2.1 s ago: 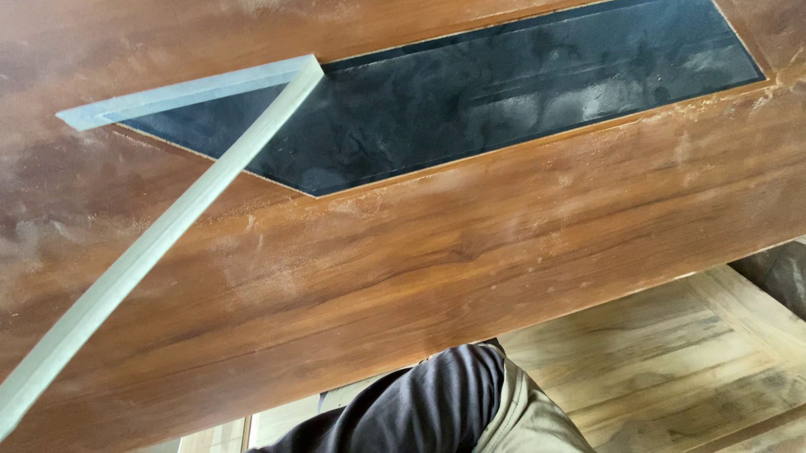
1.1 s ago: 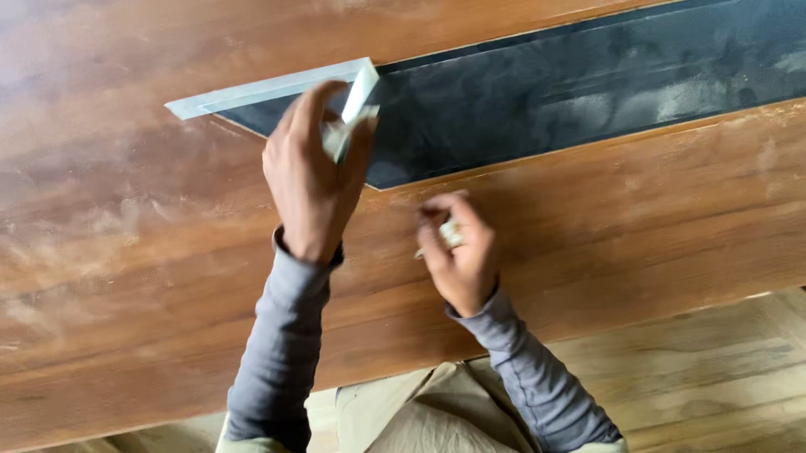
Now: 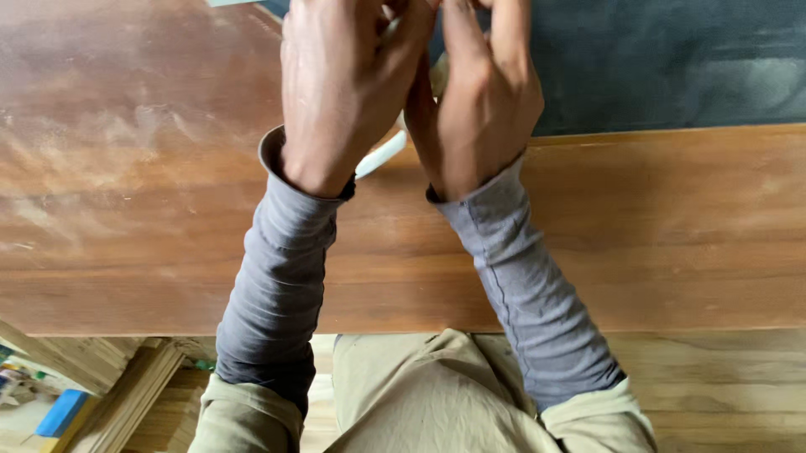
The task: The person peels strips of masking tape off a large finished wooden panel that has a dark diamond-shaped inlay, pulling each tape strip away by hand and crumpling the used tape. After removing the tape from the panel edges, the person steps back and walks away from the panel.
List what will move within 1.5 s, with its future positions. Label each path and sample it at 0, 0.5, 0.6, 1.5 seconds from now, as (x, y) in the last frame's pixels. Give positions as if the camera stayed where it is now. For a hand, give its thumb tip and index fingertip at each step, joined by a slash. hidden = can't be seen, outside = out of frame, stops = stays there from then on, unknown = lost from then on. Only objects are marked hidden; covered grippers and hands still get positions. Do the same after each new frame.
long strip of masking tape: (384, 148) (329, 38) (315, 47) (213, 116)
crumpled wad of masking tape: (438, 78) (345, 143) (324, 151) (213, 230)
left hand: outside/(401, 8) (322, 44)/(297, 89) (302, 47)/(286, 89) (193, 139)/(165, 186)
right hand: (417, 37)/outside (309, 103)/(363, 29) (288, 113)/(343, 39) (192, 203)/(225, 98)

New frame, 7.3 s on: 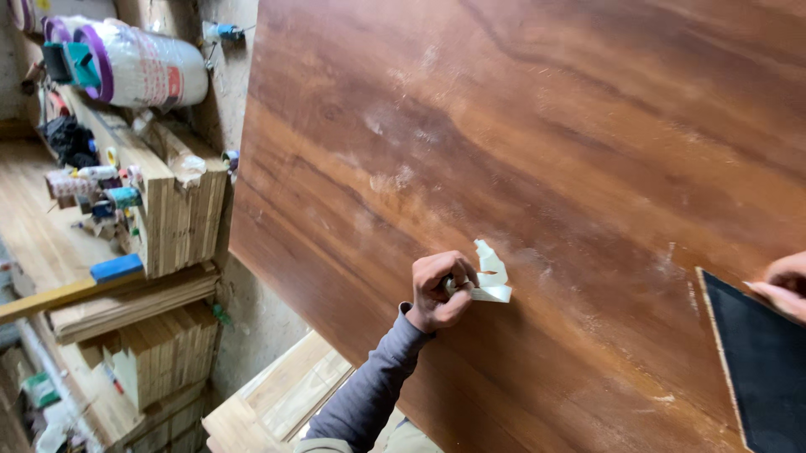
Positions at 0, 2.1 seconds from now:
long strip of masking tape: (486, 277) (461, 296)
right hand: (733, 285)/(743, 278) (768, 342)/outside

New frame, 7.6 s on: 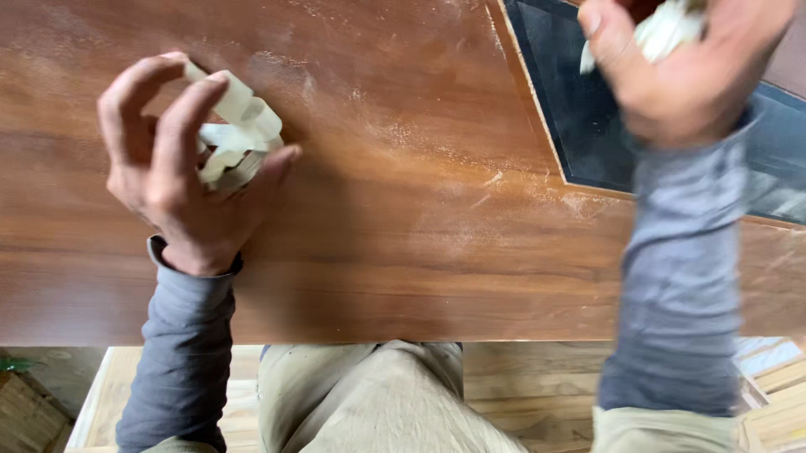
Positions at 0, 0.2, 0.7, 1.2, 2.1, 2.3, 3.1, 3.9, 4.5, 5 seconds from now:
long strip of masking tape: (234, 138) (232, 138) (164, 212) hidden hidden hidden hidden hidden hidden hidden
crumpled wad of masking tape: (661, 31) (590, 114) (460, 212) (414, 373) (282, 402) (290, 403) (487, 367) (213, 337) hidden hidden
left hand: (269, 137)/(211, 94) (252, 126)/(228, 111) (199, 176)/(166, 156) (428, 399)/(407, 399) (229, 440)/(251, 420) (224, 390)/(235, 386) (216, 372)/(223, 364) outside outside outside
right hand: (613, 35)/outside (575, 79)/(603, 20) (450, 187)/(451, 155) (429, 331)/(395, 307) (276, 390)/(296, 393) (263, 403)/(277, 397) (468, 354)/(472, 349) (167, 317)/(169, 311) outside outside

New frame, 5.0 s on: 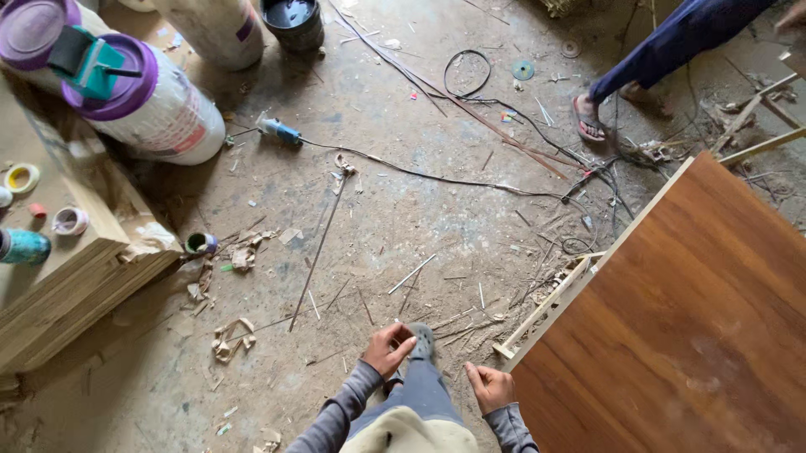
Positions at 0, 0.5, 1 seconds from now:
left hand: (422, 335)/(417, 336) (418, 226)/(416, 240) (491, 139)/(486, 147)
right hand: (462, 360)/(474, 379) (419, 217)/(423, 223) (605, 163)/(605, 166)

